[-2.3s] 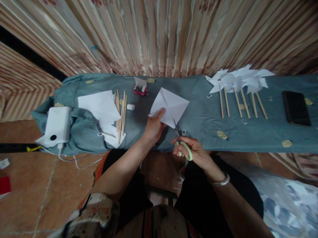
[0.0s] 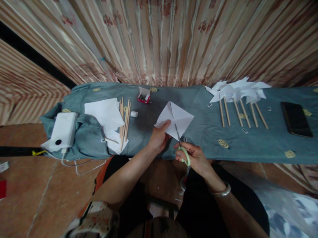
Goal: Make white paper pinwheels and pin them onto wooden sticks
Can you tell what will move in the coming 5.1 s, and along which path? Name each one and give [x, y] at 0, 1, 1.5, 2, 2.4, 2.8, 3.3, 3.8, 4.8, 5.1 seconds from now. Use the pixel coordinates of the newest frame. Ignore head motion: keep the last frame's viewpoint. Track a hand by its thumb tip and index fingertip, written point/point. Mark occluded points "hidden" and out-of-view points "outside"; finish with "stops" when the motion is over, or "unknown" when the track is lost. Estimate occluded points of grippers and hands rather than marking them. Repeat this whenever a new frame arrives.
white paper square: [174, 120] [168, 116] [178, 128] [182, 135] [185, 128] [174, 118] [174, 118] [175, 118] stops
green-handled scissors: [181, 147] [182, 150] [212, 135] [209, 136] [211, 133] [194, 142] [187, 150] [186, 148] stops
left hand: [173, 121]/[172, 119] [166, 116]/[166, 115] [175, 128]/[174, 126] [180, 130]/[179, 135] [185, 136]/[184, 131] [175, 125]/[172, 121] [175, 124]/[172, 118] [176, 125]/[173, 122] stops
right hand: [173, 153]/[175, 150] [177, 157]/[176, 156] [197, 138]/[199, 133] [192, 139]/[197, 134] [193, 134]/[198, 132] [186, 144]/[183, 143] [181, 155]/[179, 155] stops

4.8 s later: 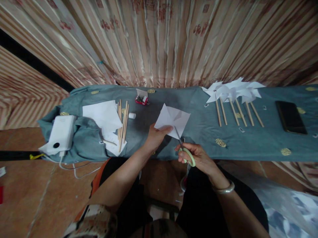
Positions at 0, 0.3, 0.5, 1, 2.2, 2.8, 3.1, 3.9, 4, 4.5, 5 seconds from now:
white paper square: [172, 121] [173, 121] [174, 122] [174, 122] [172, 122] [153, 114] [156, 127] [160, 134] stops
green-handled scissors: [183, 147] [183, 147] [183, 147] [182, 147] [181, 146] [191, 144] [199, 129] [203, 129] stops
green and white glue stick: [171, 118] [171, 118] [171, 118] [171, 118] [171, 118] [171, 118] [171, 118] [171, 118] [171, 118] [166, 124] [166, 143]
left hand: [174, 127]/[170, 124] [174, 127]/[170, 125] [175, 129]/[170, 127] [174, 129]/[170, 127] [173, 128]/[171, 126] [158, 120]/[155, 114] [158, 132]/[155, 126] [149, 138]/[150, 126] [150, 140]/[150, 129] [153, 156]/[147, 143] [167, 144]/[162, 135]
right hand: [176, 155]/[177, 153] [176, 154]/[177, 154] [176, 153]/[176, 153] [175, 153]/[176, 153] [173, 153]/[175, 153] [184, 150]/[189, 142] [200, 137]/[207, 129] [183, 125]/[187, 117] [173, 124]/[180, 114] [167, 129]/[167, 122] [167, 147]/[166, 136]

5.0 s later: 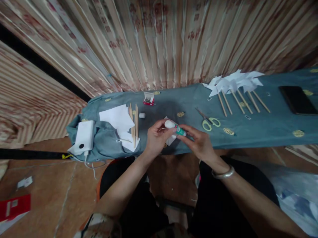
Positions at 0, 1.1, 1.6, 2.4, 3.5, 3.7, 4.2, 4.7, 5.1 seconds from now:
green and white glue stick: [177, 129] [172, 134] [171, 133] [172, 130] [173, 129] [175, 127] [182, 124] [174, 122] [172, 123]
left hand: [179, 130]/[173, 124] [175, 136]/[176, 134] [174, 133]/[177, 132] [169, 128]/[173, 126] [171, 130]/[172, 124] [172, 130]/[171, 125] [177, 133]/[175, 127] [172, 130]/[172, 126] [174, 130]/[172, 124]
right hand: [178, 136]/[176, 127] [180, 147]/[177, 142] [181, 143]/[175, 142] [181, 140]/[176, 137] [182, 139]/[178, 136] [185, 136]/[183, 133] [188, 124]/[188, 124] [183, 122]/[181, 124] [180, 126]/[179, 125]

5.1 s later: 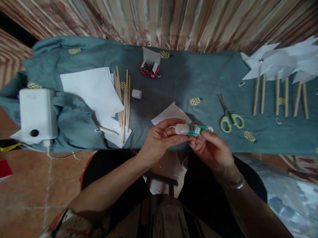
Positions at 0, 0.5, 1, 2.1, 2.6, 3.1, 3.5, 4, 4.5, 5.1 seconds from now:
green and white glue stick: [193, 130] [181, 139] [179, 148] [185, 158] [183, 157] [184, 158] [182, 159] [176, 152] [174, 148] [168, 144]
left hand: [190, 139]/[185, 124] [186, 137]/[185, 128] [187, 143]/[190, 137] [184, 163]/[194, 151] [184, 163]/[191, 150] [184, 165]/[191, 151] [184, 165]/[189, 153] [181, 158]/[181, 148] [177, 152]/[177, 147] [172, 147]/[174, 141]
right hand: [200, 131]/[195, 126] [186, 146]/[183, 136] [184, 152]/[181, 144] [191, 158]/[193, 156] [189, 159]/[192, 156] [189, 161]/[192, 158] [194, 153]/[194, 153] [188, 126]/[186, 127] [175, 125]/[174, 127] [177, 127]/[176, 131]

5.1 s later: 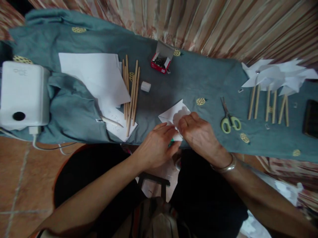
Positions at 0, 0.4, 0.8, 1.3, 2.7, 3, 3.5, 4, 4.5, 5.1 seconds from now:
green and white glue stick: [175, 139] [178, 138] [198, 149] [212, 144] [195, 119] [191, 118] [189, 116] [191, 115] [191, 117] [189, 115]
left hand: [180, 142]/[180, 137] [185, 143]/[186, 135] [204, 153]/[207, 143] [206, 154]/[208, 131] [177, 141]/[181, 133] stops
right hand: [183, 123]/[181, 128] [192, 134]/[189, 133] [203, 155]/[190, 148] [225, 143]/[209, 139] [183, 122]/[186, 116] [180, 122]/[183, 116] [178, 120]/[180, 116] [179, 120]/[182, 116] [179, 122]/[182, 118] [177, 119]/[181, 117]

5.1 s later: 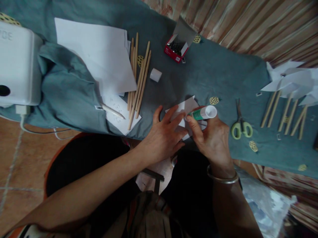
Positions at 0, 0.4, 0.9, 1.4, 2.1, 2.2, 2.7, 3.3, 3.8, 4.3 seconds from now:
green and white glue stick: [202, 114] [204, 113] [203, 117] [233, 115] [205, 122] [206, 120] [219, 116] [226, 120] [229, 119] [226, 120]
left hand: [183, 142]/[186, 133] [182, 143]/[186, 133] [183, 142]/[187, 133] [183, 143]/[186, 133] [183, 143]/[186, 134] [183, 143]/[186, 134] [185, 136]/[190, 130] [187, 125]/[188, 121] [209, 117]/[202, 112] [208, 123]/[205, 110]
right hand: [188, 118]/[191, 115] [190, 117]/[194, 113] [189, 120]/[194, 117] [221, 115]/[216, 114] [191, 124]/[193, 119] [190, 122]/[193, 118] [220, 111]/[212, 116] [222, 117]/[214, 119] [229, 117]/[223, 120] [226, 118]/[221, 119]

